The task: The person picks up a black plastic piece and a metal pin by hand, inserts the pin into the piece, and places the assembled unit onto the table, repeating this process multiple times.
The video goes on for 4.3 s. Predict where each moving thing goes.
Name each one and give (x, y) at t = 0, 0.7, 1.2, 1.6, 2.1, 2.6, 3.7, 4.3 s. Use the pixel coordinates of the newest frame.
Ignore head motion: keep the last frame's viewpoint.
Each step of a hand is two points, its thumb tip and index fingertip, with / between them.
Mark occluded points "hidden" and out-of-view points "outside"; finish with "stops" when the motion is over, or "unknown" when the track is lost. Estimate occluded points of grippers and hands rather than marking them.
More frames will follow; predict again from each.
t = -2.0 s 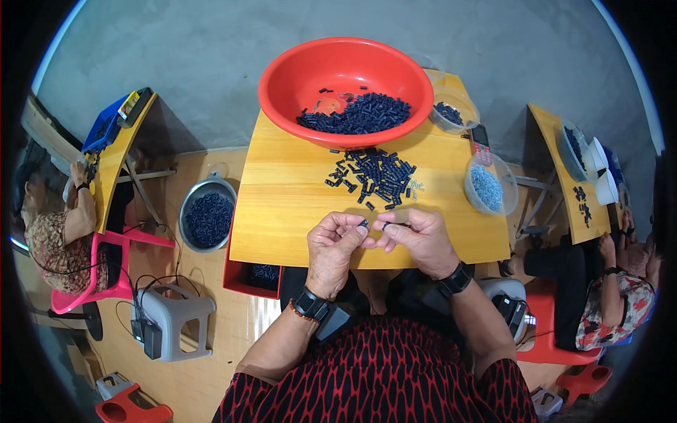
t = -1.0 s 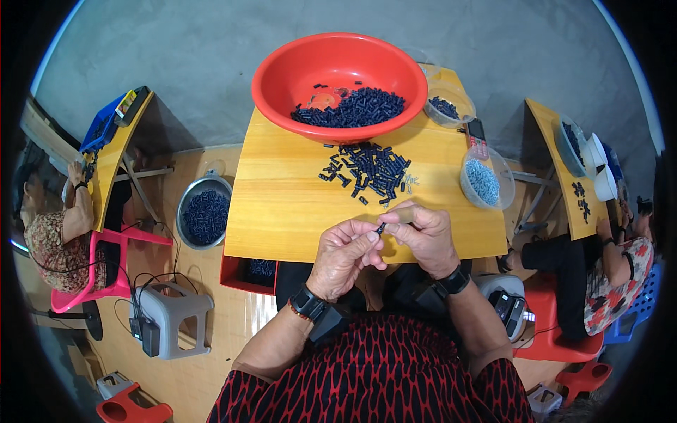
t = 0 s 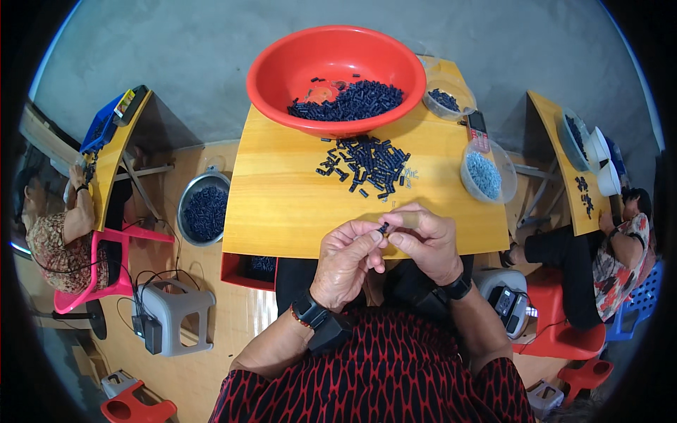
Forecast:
black plastic sleeve piece: (382, 231) (385, 233) (381, 236) (380, 238) (277, 213) hidden hidden hidden
black plastic sleeve piece: hidden hidden hidden hidden hidden hidden (323, 173) (326, 199)
left hand: (373, 232)/(378, 230) (377, 233)/(384, 236) (379, 240)/(382, 242) (379, 240)/(378, 243) (276, 218)/(272, 212) (219, 260)/(220, 262) (313, 179)/(314, 170) (328, 203)/(323, 189)
right hand: (394, 238)/(390, 224) (383, 247)/(388, 229) (378, 255)/(392, 247) (378, 253)/(384, 240) (396, 206)/(404, 204) (404, 206)/(410, 204) (414, 220)/(413, 219) (418, 219)/(417, 212)

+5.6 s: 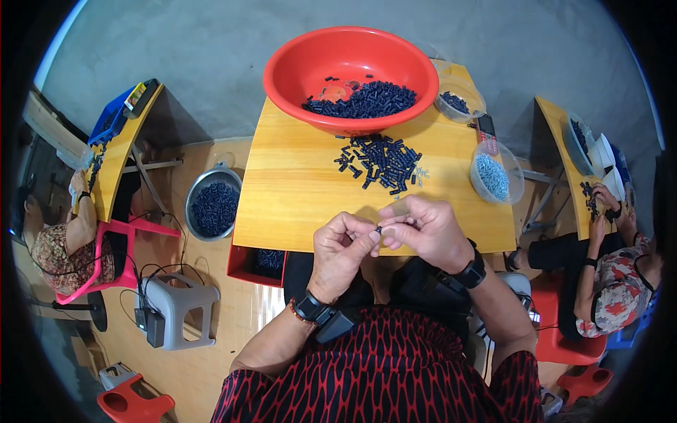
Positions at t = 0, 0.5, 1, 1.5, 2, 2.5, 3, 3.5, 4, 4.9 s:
black plastic sleeve piece: (378, 229) (373, 225) (333, 200) (334, 199) (343, 202) (369, 219) (373, 222) (374, 228) (382, 234) (385, 235)
small black plastic insert: hidden hidden hidden hidden (375, 194) (377, 210) (376, 215) (376, 223) (385, 230) (388, 234)
left hand: (376, 235)/(371, 232) (369, 229)/(366, 228) (335, 203)/(333, 196) (335, 202)/(334, 196) (343, 206)/(342, 200) (366, 223)/(366, 219) (370, 226)/(370, 222) (371, 231)/(373, 228) (376, 238)/(378, 235) (379, 238)/(383, 243)
right hand: (389, 231)/(386, 221) (380, 229)/(379, 228) (368, 160)/(368, 157) (360, 163)/(363, 162) (379, 199)/(378, 191) (383, 213)/(377, 206) (383, 215)/(377, 208) (383, 225)/(380, 221) (388, 241)/(384, 229) (381, 252)/(379, 226)

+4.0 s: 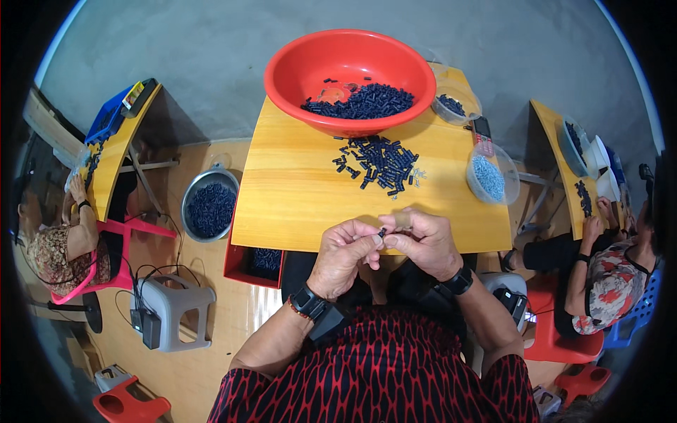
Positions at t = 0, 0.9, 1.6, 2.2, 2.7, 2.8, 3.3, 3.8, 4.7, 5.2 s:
black plastic sleeve piece: (381, 234) (384, 234) (362, 219) hidden hidden hidden hidden hidden hidden hidden
black plastic sleeve piece: hidden hidden hidden (391, 195) (404, 199) (398, 217) (401, 232) (383, 232) (377, 225) (382, 229)
small metal pin: hidden hidden hidden hidden hidden hidden hidden hidden (424, 200) (406, 218)
left hand: (375, 237)/(377, 234) (379, 238)/(382, 242) (358, 224)/(359, 228) (213, 241)/(214, 246) (223, 248)/(220, 248) (209, 246)/(202, 246) (393, 241)/(390, 224) (380, 233)/(379, 230) (372, 227)/(374, 224) (378, 232)/(379, 226)
right hand: (387, 240)/(383, 229) (380, 251)/(378, 225) (387, 242)/(384, 229) (403, 192)/(403, 193) (412, 202)/(416, 198) (407, 223)/(410, 218) (412, 235)/(418, 230) (437, 200)/(436, 195) (431, 203)/(433, 200) (413, 221)/(414, 218)

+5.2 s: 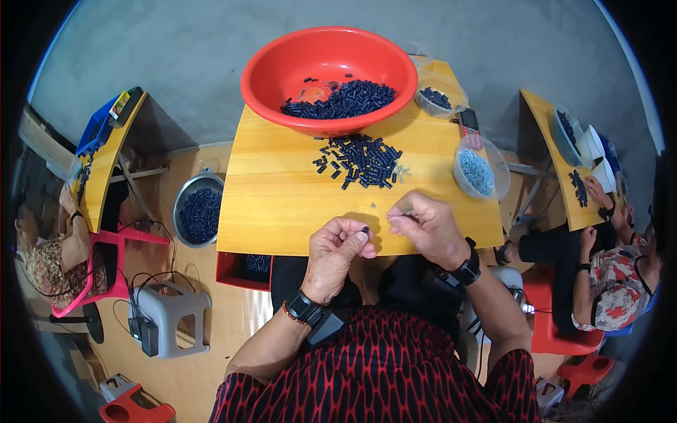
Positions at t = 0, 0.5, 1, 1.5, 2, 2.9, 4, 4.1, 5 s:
small metal pin: (389, 218) (374, 229) (376, 233) (373, 233) hidden hidden hidden hidden hidden
left hand: (361, 233)/(362, 227) (367, 238)/(369, 232) (371, 242)/(371, 237) (368, 240)/(370, 236) (368, 242)/(368, 239) (361, 234)/(362, 229) stops
right hand: (396, 220)/(398, 217) (384, 232)/(383, 228) (386, 242)/(386, 235) (383, 236)/(385, 234) (380, 245)/(381, 245) (385, 188)/(377, 182) (363, 167)/(358, 168) (363, 168)/(358, 168) (357, 167)/(359, 168)

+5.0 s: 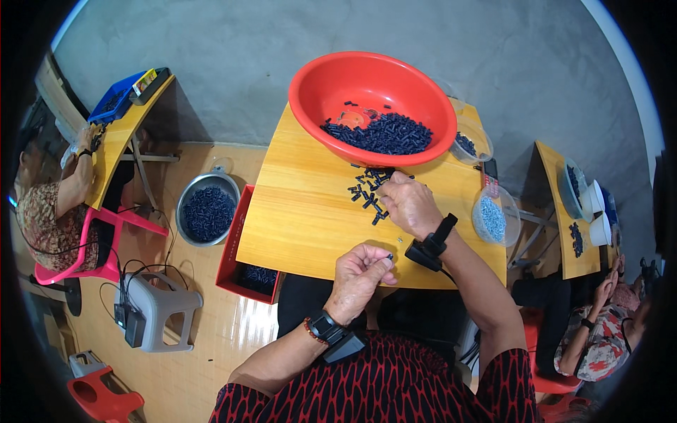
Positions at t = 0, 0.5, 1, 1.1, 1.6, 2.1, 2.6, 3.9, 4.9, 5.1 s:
small black plastic insert: hidden hidden (403, 246) (400, 253) (396, 250) (394, 252) (392, 262) hidden hidden hidden
black plastic sleeve piece: hidden hidden hidden hidden hidden hidden hidden (383, 225) (397, 236) (399, 236)
right hand: (387, 200)/(388, 200) (387, 199)/(385, 197) (408, 250)/(403, 241) (407, 255)/(402, 246) (401, 253)/(395, 245) (399, 254)/(393, 246) (396, 266)/(392, 260) (388, 281)/(395, 270) (396, 243)/(402, 231) (395, 241)/(403, 234)

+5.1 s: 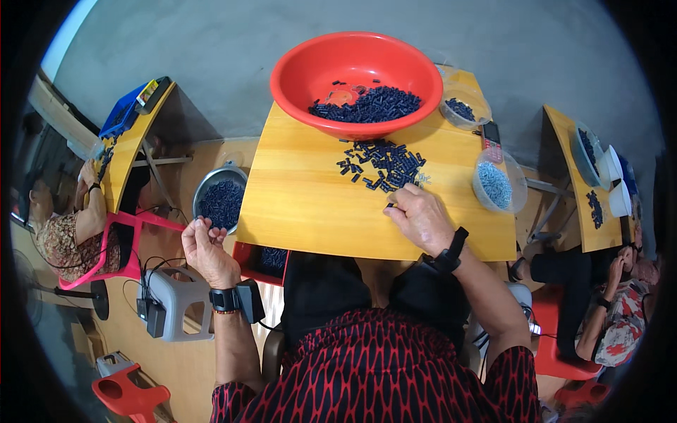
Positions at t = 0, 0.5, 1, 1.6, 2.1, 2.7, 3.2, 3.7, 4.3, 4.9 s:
black plastic sleeve piece: (389, 206) (412, 209) (372, 231) (381, 234) (367, 224) (374, 227) (376, 230) (377, 233) (373, 230) (332, 205)
small metal pin: hidden hidden hidden hidden hidden (402, 227) (380, 227) (379, 231) hidden hidden
left hand: (196, 222)/(198, 224) (236, 243)/(236, 242) (325, 230)/(324, 220) (374, 229)/(375, 227) (367, 226)/(366, 222) (373, 232)/(372, 226) (377, 234)/(374, 229) (377, 235)/(374, 232) (372, 231)/(367, 231) (342, 209)/(339, 205)
right hand: (389, 213)/(397, 206) (413, 214)/(415, 206) (377, 236)/(384, 226) (387, 238)/(392, 234) (433, 187)/(436, 183) (408, 224)/(408, 220) (389, 229)/(386, 223) (387, 232)/(384, 229) (380, 231)/(381, 230) (349, 164)/(354, 164)

